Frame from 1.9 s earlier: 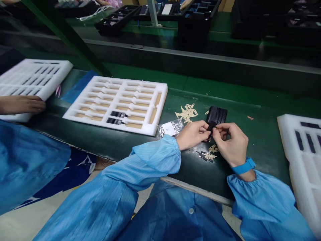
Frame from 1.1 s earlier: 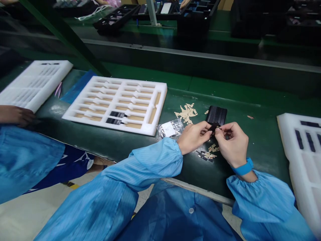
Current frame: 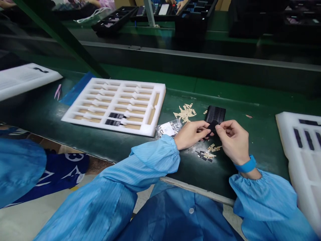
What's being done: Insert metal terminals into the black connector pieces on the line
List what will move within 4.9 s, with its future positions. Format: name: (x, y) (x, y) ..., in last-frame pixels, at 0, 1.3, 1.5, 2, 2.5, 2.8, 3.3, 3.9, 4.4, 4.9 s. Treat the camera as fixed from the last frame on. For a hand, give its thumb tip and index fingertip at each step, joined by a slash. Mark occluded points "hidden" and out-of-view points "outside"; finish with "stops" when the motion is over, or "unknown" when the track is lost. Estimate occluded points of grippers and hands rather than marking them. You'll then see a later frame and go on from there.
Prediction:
flat black connector piece: (212, 127) (213, 129) (213, 129) (215, 129) (215, 128) (215, 131) (218, 133) (213, 125) stops
left hand: (211, 132)/(213, 132) (215, 130)/(210, 131) (216, 130)/(210, 132) (215, 129)/(213, 133) (214, 128)/(212, 133) (215, 130)/(212, 136) (215, 132)/(213, 138) (209, 126)/(210, 129) (209, 126)/(211, 127) (209, 127)/(211, 125)
right hand: (216, 126)/(218, 128) (223, 125)/(225, 123) (223, 125)/(225, 125) (223, 124)/(225, 126) (224, 122)/(225, 123) (221, 128)/(215, 124) (225, 124)/(212, 127) (216, 125)/(219, 124) stops

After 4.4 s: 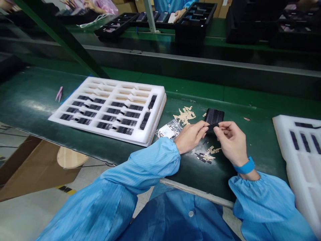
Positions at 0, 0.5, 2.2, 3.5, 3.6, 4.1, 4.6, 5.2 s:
flat black connector piece: (213, 127) (213, 127) (201, 132) (269, 103) stops
left hand: (208, 128)/(210, 129) (208, 129)/(210, 128) (202, 123)/(206, 125) (209, 130)/(211, 127) (213, 131)/(212, 127) (208, 135)/(207, 132) (208, 133)/(207, 131) (205, 129)/(205, 129)
right hand: (215, 127)/(218, 126) (214, 129)/(218, 126) (211, 136)/(212, 136) (213, 130)/(214, 131) (213, 130)/(214, 131) (208, 132)/(209, 130) (208, 133)/(210, 133) (208, 131)/(208, 131)

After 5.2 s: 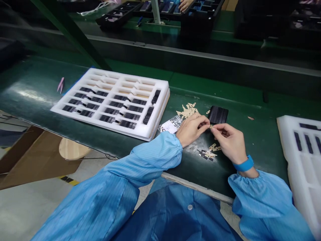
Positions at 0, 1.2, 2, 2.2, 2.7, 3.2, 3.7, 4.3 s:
left hand: (209, 126)/(209, 126) (209, 127)/(208, 126) (198, 110)/(198, 111) (201, 113)/(202, 114) (215, 131)/(211, 127) (201, 112)/(201, 119) (207, 116)/(208, 125) (211, 131)/(212, 127)
right hand: (211, 128)/(211, 129) (217, 127)/(219, 124) (216, 127)/(212, 127) (207, 131)/(205, 132) (218, 125)/(220, 129) (222, 123)/(227, 114) (220, 128)/(225, 114) (217, 126)/(219, 127)

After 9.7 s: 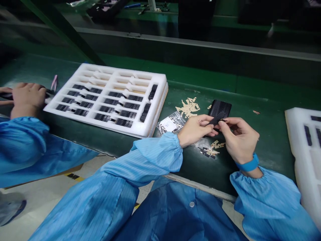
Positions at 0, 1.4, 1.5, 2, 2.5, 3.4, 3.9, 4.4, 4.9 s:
flat black connector piece: (216, 120) (214, 122) (215, 122) (216, 123) (216, 124) (219, 123) (221, 124) (222, 128) (222, 128)
right hand: (221, 123)/(222, 121) (219, 125)/(220, 121) (220, 126)/(220, 125) (220, 126)/(222, 126) (220, 124)/(222, 124) (222, 123)/(223, 123) (220, 127)/(223, 124) (231, 121)/(231, 123) (228, 119)/(229, 123)

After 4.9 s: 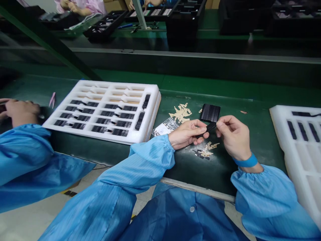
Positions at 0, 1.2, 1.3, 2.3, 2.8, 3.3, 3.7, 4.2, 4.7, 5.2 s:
flat black connector piece: (208, 129) (208, 134) (207, 129) (225, 95) stops
flat black connector piece: hidden hidden hidden (209, 121) (202, 126) (198, 116) (199, 116) (199, 119) (196, 120) (197, 121)
small gold terminal strip: hidden hidden hidden hidden hidden (210, 147) (211, 141) (209, 140) (208, 138) (208, 138)
left hand: (210, 129)/(205, 128) (209, 132)/(206, 132) (210, 129)/(205, 128) (201, 118)/(205, 127) (199, 113)/(204, 125) (196, 115)/(197, 115) (196, 115)/(197, 115) (203, 121)/(201, 120) (203, 122)/(199, 126) (203, 124)/(200, 125)
right hand: (215, 121)/(218, 125) (217, 122)/(207, 128) (218, 121)/(206, 123) (213, 121)/(216, 118) (208, 128)/(207, 127) (216, 144)/(217, 142) (217, 141)/(219, 140) (209, 138)/(213, 139) (204, 129)/(206, 127) (203, 128)/(204, 129)

